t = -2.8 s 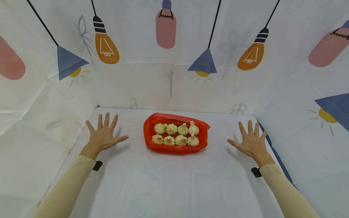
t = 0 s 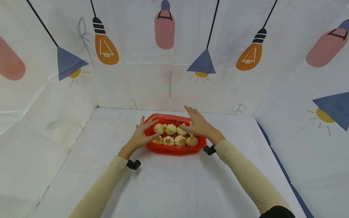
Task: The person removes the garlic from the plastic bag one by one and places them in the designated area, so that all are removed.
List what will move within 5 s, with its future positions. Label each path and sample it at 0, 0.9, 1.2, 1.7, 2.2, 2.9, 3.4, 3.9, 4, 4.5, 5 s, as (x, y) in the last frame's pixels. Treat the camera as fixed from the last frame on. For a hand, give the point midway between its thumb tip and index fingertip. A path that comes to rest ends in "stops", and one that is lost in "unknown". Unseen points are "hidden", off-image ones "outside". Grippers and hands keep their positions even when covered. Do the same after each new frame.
right hand: (182, 117) (169, 114) (166, 115) (165, 120) (163, 122) (161, 126) (160, 128) (158, 129) (157, 128) (157, 128) (159, 125)

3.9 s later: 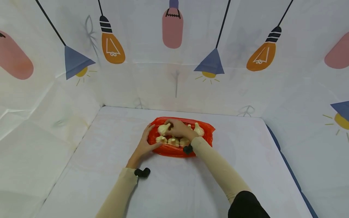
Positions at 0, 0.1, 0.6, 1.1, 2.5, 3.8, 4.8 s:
white garlic bulb: (163, 130) (162, 130) (163, 129) (166, 127) (180, 125) (221, 122) (222, 132)
right hand: (163, 130) (163, 129) (162, 129) (164, 126) (183, 126) (227, 125) (228, 134)

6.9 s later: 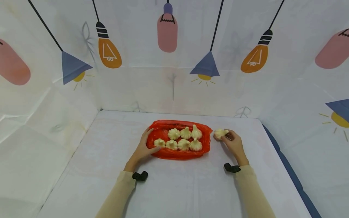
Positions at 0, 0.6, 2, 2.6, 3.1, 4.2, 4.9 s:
right hand: (225, 135) (223, 134) (209, 118) (188, 118) (182, 121) (175, 129) (169, 132)

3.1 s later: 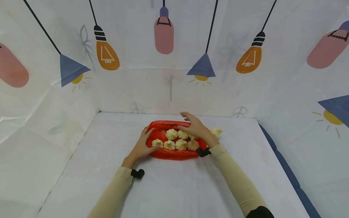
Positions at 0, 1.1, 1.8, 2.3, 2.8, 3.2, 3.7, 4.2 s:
white garlic bulb: (171, 134) (171, 134) (168, 134) (167, 134) (167, 136) (168, 136) (170, 129) (176, 127)
right hand: (179, 121) (172, 129) (167, 132) (166, 134) (166, 136) (168, 135) (170, 130) (179, 126)

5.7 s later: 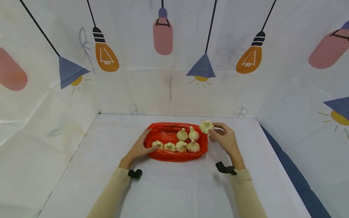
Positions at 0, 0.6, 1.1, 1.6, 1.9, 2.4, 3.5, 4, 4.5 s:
white garlic bulb: (206, 127) (218, 129) (225, 128) (229, 127) (230, 129) (227, 134) (224, 137) stops
right hand: (212, 128) (224, 130) (231, 131) (235, 130) (236, 132) (233, 137) (230, 139) (232, 139) (234, 134)

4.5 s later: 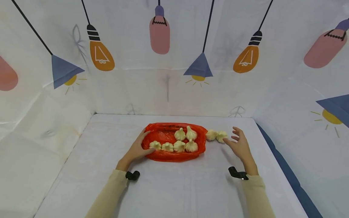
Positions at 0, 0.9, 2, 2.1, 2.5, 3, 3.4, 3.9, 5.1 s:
white garlic bulb with long stem: (191, 134) (191, 134) (191, 134) (191, 134) (190, 134) (190, 134) (191, 132) (195, 131) (219, 122)
right hand: (231, 133) (204, 126) (191, 131) (191, 131) (191, 133) (190, 134) (192, 132) (197, 130) (223, 122)

